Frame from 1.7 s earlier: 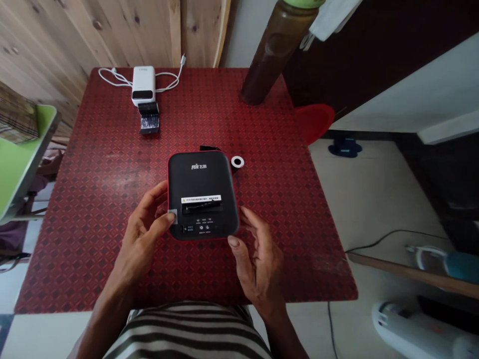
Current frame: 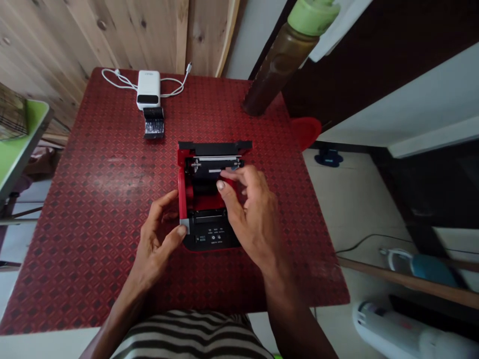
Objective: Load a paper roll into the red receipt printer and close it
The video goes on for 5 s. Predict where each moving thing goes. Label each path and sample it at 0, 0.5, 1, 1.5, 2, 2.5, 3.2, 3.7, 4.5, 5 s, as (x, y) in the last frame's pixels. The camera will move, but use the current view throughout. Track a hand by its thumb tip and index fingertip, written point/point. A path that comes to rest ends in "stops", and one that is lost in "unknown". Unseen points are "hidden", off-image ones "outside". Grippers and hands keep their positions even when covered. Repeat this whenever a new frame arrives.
black roll with white core: (206, 186) (204, 199) (203, 194) (281, 197) (249, 218) stops
black roll with white core: (242, 174) (242, 174) (242, 174) (242, 174) (242, 174) (242, 174) (297, 180) (258, 217) (204, 195) (204, 196)
right hand: (220, 182)/(223, 180) (209, 195)/(203, 197) (206, 194)/(199, 195) (267, 201)/(272, 193) (242, 220)/(239, 215) (265, 207)/(257, 196) (270, 188)/(268, 176) (262, 238)/(242, 220) (212, 196)/(204, 198) (207, 192)/(203, 198)

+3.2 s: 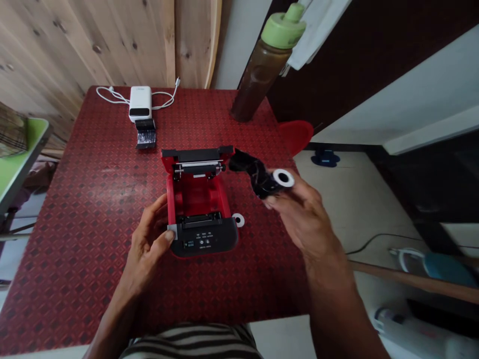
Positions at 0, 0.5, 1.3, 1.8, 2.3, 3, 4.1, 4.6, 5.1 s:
black roll with white core: (277, 182) (229, 218) (192, 202) (194, 202) (192, 204) (197, 207) hidden hidden hidden
left hand: (172, 227)/(168, 195) (172, 228)/(168, 198) (172, 227)/(169, 200) (173, 227)/(169, 200) (173, 228)/(170, 199) (159, 168)/(170, 159) (178, 215)/(168, 191) (169, 226)/(167, 197) (171, 222)/(168, 197)
right hand: (254, 191)/(252, 180) (229, 237)/(221, 223) (200, 202)/(192, 205) (196, 199)/(192, 205) (202, 215)/(185, 218) (221, 229)/(208, 227) (220, 239)/(216, 220) (220, 254)/(242, 225) (221, 252)/(244, 223)

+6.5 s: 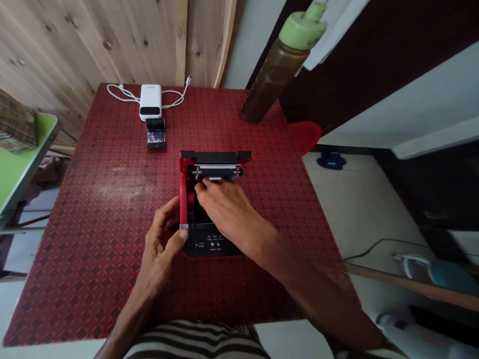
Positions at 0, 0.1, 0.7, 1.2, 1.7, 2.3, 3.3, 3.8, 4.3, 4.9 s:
black roll with white core: (249, 223) (249, 223) (249, 223) (249, 223) (249, 223) (249, 223) (275, 221) (212, 207) (204, 203) (204, 199)
black roll with white core: (202, 203) (202, 202) (206, 200) (279, 165) (242, 188) (242, 183) stops

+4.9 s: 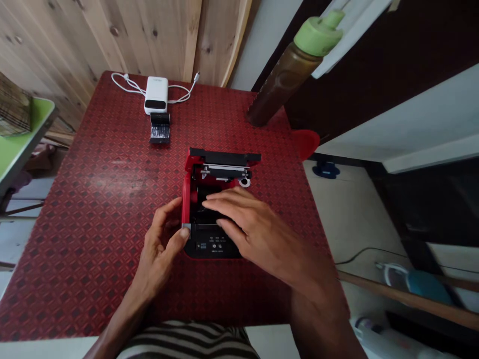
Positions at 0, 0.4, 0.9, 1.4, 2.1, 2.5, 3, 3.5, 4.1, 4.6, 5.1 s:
left hand: (188, 223)/(184, 200) (184, 216)/(179, 195) (188, 158)/(191, 163) (197, 208)/(184, 186) (180, 213)/(181, 193) (186, 223)/(184, 197) stops
right hand: (219, 210)/(195, 207) (219, 210)/(209, 221) (232, 231)/(215, 231) (226, 233)/(216, 237) (246, 249)/(252, 230) (225, 267)/(242, 226) (228, 268)/(243, 223) (227, 265)/(239, 223) (262, 240)/(256, 218) (207, 196)/(200, 200) (211, 199)/(205, 199)

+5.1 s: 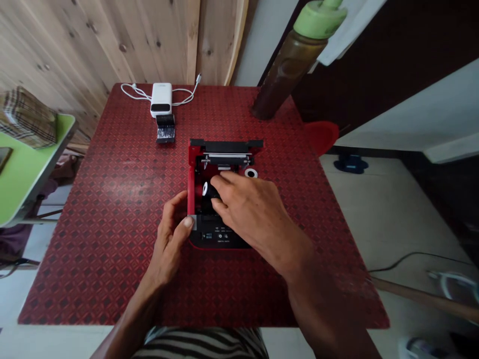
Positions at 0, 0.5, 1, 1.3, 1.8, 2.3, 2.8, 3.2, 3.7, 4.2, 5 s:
black roll with white core: (212, 192) (303, 221) (264, 226) stops
black roll with white core: (251, 175) (251, 175) (251, 175) (251, 175) (288, 177) (240, 195) (213, 196) (214, 197) (212, 198) (217, 195) hidden
left hand: (190, 214)/(190, 192) (188, 213)/(188, 193) (187, 213)/(188, 193) (188, 214)/(188, 194) (188, 214)/(188, 193) (191, 214)/(189, 193) (191, 213)/(191, 194) (192, 213)/(191, 194) (191, 213)/(190, 194) (193, 174)/(186, 150) (199, 204)/(191, 183)
right hand: (216, 193)/(210, 194) (281, 228)/(285, 216) (263, 243)/(252, 216) (275, 200)/(273, 190) (268, 181)/(273, 173) (247, 207)/(236, 199) (222, 200)/(209, 197) (214, 195)/(208, 194) (229, 200)/(203, 198) (235, 211)/(219, 216) (232, 225)/(221, 221)

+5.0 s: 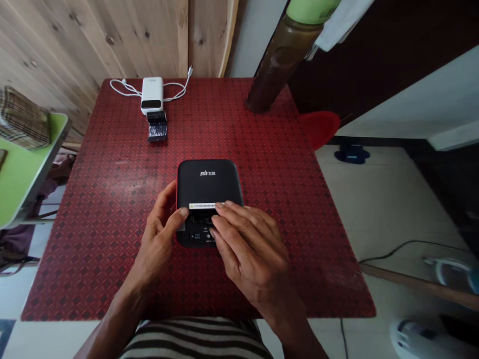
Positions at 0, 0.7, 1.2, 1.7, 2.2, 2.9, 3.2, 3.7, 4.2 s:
black roll with white core: hidden hidden hidden hidden (205, 195) (201, 194) (200, 193) (249, 180) (245, 180)
left hand: (187, 205)/(181, 183) (179, 216)/(177, 190) stops
right hand: (218, 225)/(207, 221) (251, 232)/(245, 215) (238, 241)/(253, 215) (237, 240)/(255, 217) (235, 239)/(253, 217) (203, 192)/(195, 194) (203, 185)/(192, 186) (243, 181)/(243, 173) (233, 176)/(241, 177)

